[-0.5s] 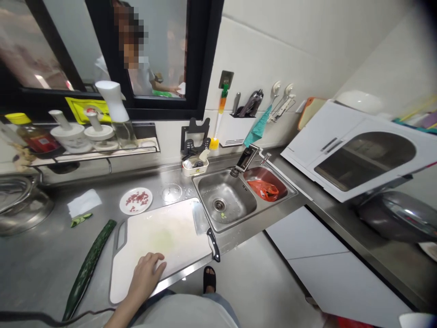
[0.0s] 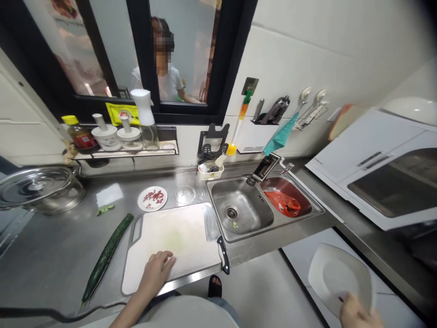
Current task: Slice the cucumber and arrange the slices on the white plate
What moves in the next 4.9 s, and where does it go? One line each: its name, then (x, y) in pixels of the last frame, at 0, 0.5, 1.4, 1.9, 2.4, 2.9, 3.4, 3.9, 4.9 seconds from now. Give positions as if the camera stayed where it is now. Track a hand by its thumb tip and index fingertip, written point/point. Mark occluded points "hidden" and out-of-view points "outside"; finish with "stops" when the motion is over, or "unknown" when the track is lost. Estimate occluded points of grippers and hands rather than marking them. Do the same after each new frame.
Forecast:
white square plate: hidden hidden (215, 222) (206, 215) (195, 201) (187, 196) (186, 194) stops
left hand: (172, 258)/(172, 257) (178, 249)/(179, 250) (203, 227)/(202, 215) (195, 217)/(194, 207) (183, 201)/(182, 198) (174, 199)/(172, 197) (173, 197)/(171, 194) (175, 197)/(171, 193) (164, 205)/(164, 203)

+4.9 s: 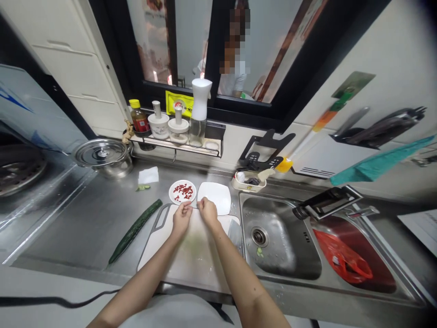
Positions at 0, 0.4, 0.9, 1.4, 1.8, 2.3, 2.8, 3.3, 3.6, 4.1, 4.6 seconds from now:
long green cucumber: (135, 230) (135, 230) (133, 231) (135, 229) (135, 226) (144, 230) (157, 239) (159, 241) (160, 236) (161, 239) (161, 241)
black-handled cleaver: (236, 243) (236, 243) (236, 243) (236, 243) (237, 270) (237, 273) (238, 276) (240, 282) (237, 274) (223, 271) (215, 266)
left hand: (192, 207)/(191, 203) (164, 208)/(165, 204) (152, 211)/(152, 206) (150, 214)/(148, 206) (149, 216)/(149, 206) (159, 221)/(162, 210) (172, 236)/(179, 226) (175, 237)/(184, 229) (176, 235)/(188, 229) (183, 237)/(192, 227) (186, 238)/(195, 233)
right hand: (200, 201)/(200, 203) (196, 202)/(191, 198) (193, 200)/(189, 194) (233, 229)/(230, 225) (236, 264)/(242, 263) (235, 265)/(241, 263) (235, 266)/(241, 265) (235, 266)/(239, 264) (232, 262)/(232, 258) (221, 256)/(220, 257) (213, 257)/(212, 256)

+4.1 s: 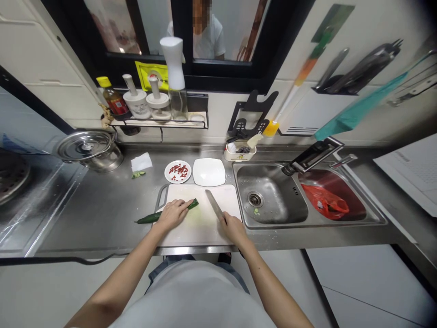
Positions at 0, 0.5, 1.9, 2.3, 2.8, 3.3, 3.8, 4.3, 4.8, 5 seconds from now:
black-handled cleaver: (220, 213) (211, 213) (210, 217) (208, 215) (208, 215) (206, 213) (204, 212) (204, 212) (206, 215) (203, 210)
right hand: (223, 217)/(222, 219) (216, 219)/(215, 219) (217, 224)/(214, 224) (215, 222)/(212, 221) (213, 221)/(210, 220) (212, 218)/(209, 218) (209, 216)/(206, 216) (209, 216)/(207, 215) (212, 221)/(209, 220) (208, 214)/(206, 214)

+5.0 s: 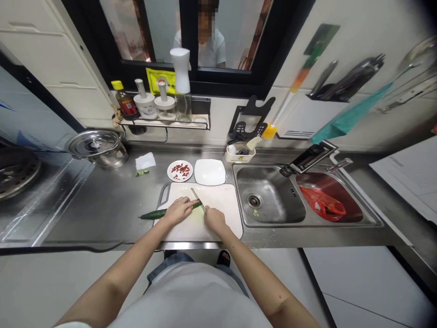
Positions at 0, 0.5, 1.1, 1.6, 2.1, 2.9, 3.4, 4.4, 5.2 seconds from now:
black-handled cleaver: (203, 207) (206, 211) (205, 211) (205, 210) (210, 218) (215, 219) (218, 218) (220, 218) (224, 217)
round cucumber slice: hidden hidden hidden hidden hidden hidden (209, 208) (185, 190) (175, 186)
left hand: (191, 207)/(198, 200) (191, 207)/(198, 200) (191, 207)/(198, 200) (191, 207)/(198, 200) (191, 207)/(198, 200) (192, 204)/(197, 199) (189, 200)/(191, 196) (183, 189)/(183, 188) (172, 187)/(172, 185)
right hand: (208, 211)/(206, 211) (210, 216)/(209, 216) (211, 217)/(209, 216) (210, 215)/(208, 214) (216, 225)/(213, 223) (221, 227)/(219, 226) (224, 225)/(222, 218) (227, 226)/(225, 214) (230, 225)/(229, 215)

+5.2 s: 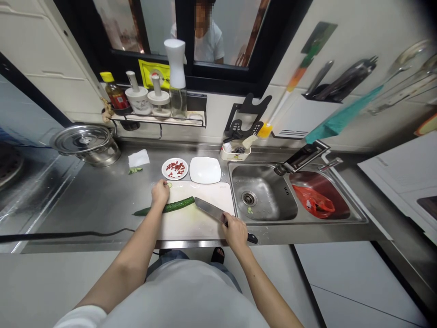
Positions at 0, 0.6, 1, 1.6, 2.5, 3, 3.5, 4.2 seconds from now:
black-handled cleaver: (218, 215) (219, 214) (213, 207) (203, 205) (201, 210) stops
left hand: (166, 185)/(167, 183) (175, 187)/(175, 186) (190, 197)/(190, 198) (191, 201)/(193, 199) (191, 206)/(195, 203) stops
right hand: (225, 223)/(223, 213) (224, 220)/(223, 214) (216, 211)/(214, 211) (208, 211)/(206, 211) (207, 216)/(205, 217) (209, 221)/(206, 222) (208, 222)/(206, 221) (207, 219)/(204, 219)

